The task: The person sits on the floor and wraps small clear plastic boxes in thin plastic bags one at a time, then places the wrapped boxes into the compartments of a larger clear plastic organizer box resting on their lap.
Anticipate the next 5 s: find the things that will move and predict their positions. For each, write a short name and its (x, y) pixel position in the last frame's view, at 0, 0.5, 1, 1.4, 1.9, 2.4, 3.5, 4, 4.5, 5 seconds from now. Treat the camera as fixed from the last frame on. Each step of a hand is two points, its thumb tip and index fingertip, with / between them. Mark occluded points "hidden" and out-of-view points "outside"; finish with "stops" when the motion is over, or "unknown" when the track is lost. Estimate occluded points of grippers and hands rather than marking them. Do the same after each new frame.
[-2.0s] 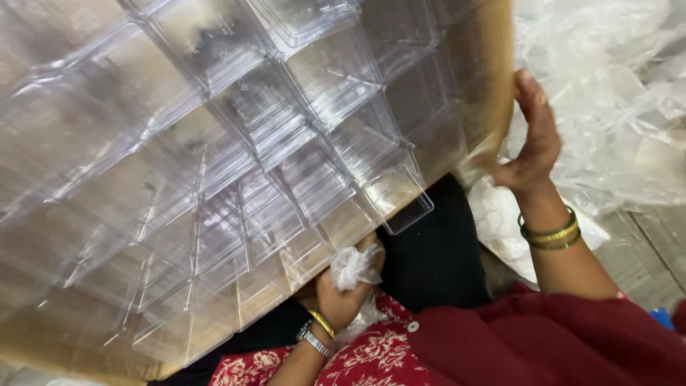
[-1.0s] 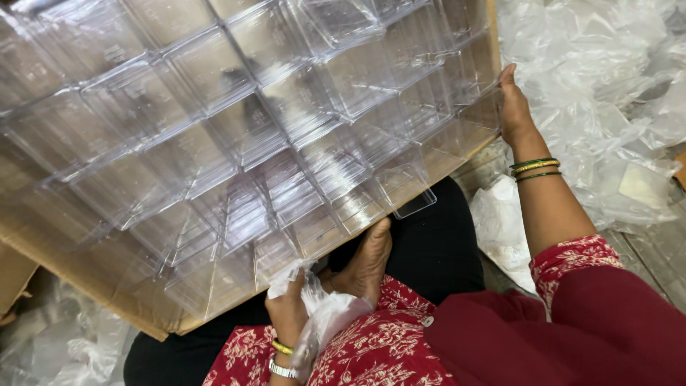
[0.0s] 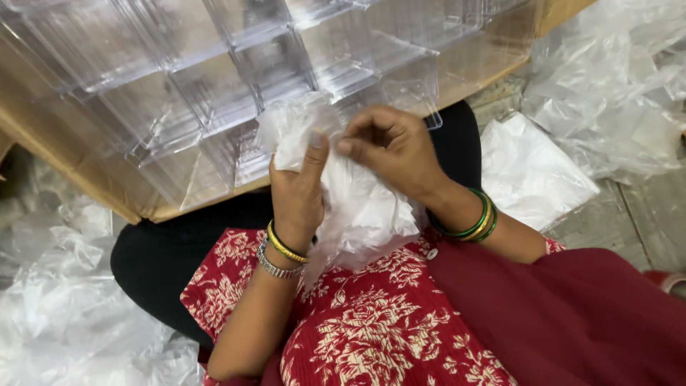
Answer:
bunch of thin white plastic bags: (338, 182) (305, 235) (292, 246) (254, 204) (256, 208) (259, 226) (256, 216) (276, 225) (319, 225) (305, 188)
thin clear plastic bag: hidden (325, 208) (324, 242) (280, 167) (272, 190) (218, 238) (211, 175) (254, 207) (403, 218) (633, 113)
small clear plastic box: hidden hidden hidden hidden hidden hidden (205, 179) (250, 200) (404, 215) hidden
left hand: (315, 136)/(322, 118) (298, 200)/(290, 189) (251, 199)/(269, 185) (229, 159)/(231, 168) (234, 175)/(220, 170) (234, 177)/(225, 162) (222, 193)/(204, 179) (277, 186)/(273, 177) (330, 184)/(322, 182) (293, 171)/(285, 146)
right hand: (345, 146)/(350, 140) (332, 174)/(334, 166) (328, 139)/(320, 158) (264, 124)/(240, 99) (292, 156)/(259, 139) (280, 152)/(263, 131) (272, 146)/(271, 136) (316, 171)/(288, 158) (382, 194)/(377, 197) (623, 77)/(625, 82)

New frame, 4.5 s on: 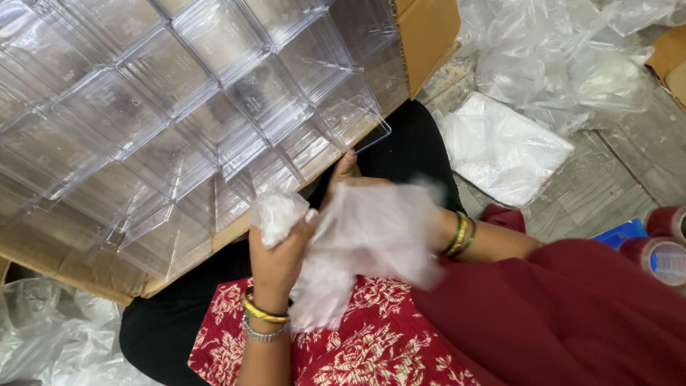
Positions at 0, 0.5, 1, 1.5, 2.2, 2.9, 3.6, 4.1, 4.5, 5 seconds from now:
bunch of thin white plastic bags: (305, 257) (281, 227) (279, 241) (250, 286) (215, 331) (213, 270) (283, 256) (279, 236) (283, 245) (285, 259)
thin clear plastic bag: (381, 231) (587, 60) hidden hidden hidden hidden hidden hidden hidden hidden
thin clear plastic bag: hidden hidden hidden hidden (239, 292) (215, 242) (358, 247) (545, 31) hidden hidden
small clear plastic box: hidden hidden hidden hidden hidden (178, 221) (368, 252) hidden hidden hidden
left hand: (305, 215)/(298, 214) (263, 214)/(251, 192) (270, 218)/(247, 203) (232, 256)/(211, 246) (159, 307)/(178, 290) (166, 248)/(154, 248) (263, 209)/(253, 200) (254, 216)/(251, 197) (277, 219)/(232, 192) (254, 219)/(236, 210)
right hand: (354, 212)/(350, 217) (566, 29)/(570, 33) (305, 194)/(303, 171) (245, 233)/(242, 223) (201, 229)/(212, 234) (213, 212)/(178, 204) (349, 214)/(342, 215) (555, 17)/(559, 3) (327, 162)/(326, 153) (308, 196)/(302, 192)

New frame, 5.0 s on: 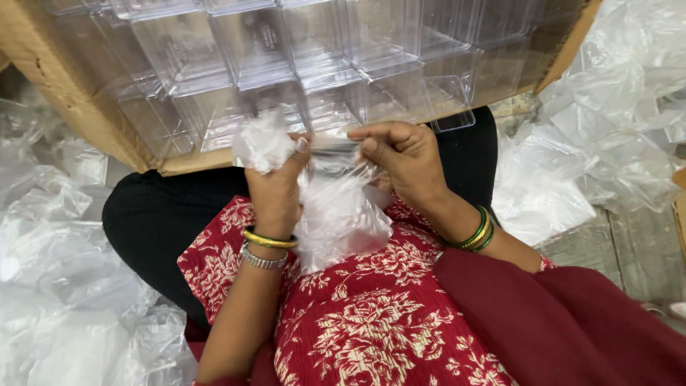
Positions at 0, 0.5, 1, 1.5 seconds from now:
bunch of thin white plastic bags: (316, 198) (320, 173) (317, 165) (323, 176)
thin clear plastic bag: (341, 177) (347, 159) (336, 139) (355, 162)
small clear plastic box: hidden hidden (333, 96) (344, 122)
left hand: (305, 146)/(289, 130) (312, 121)/(302, 110) (306, 112)/(304, 103) (305, 131)/(300, 111)
right hand: (369, 148)/(364, 141) (367, 107)/(375, 90) (376, 111)/(356, 89) (387, 103)/(355, 92)

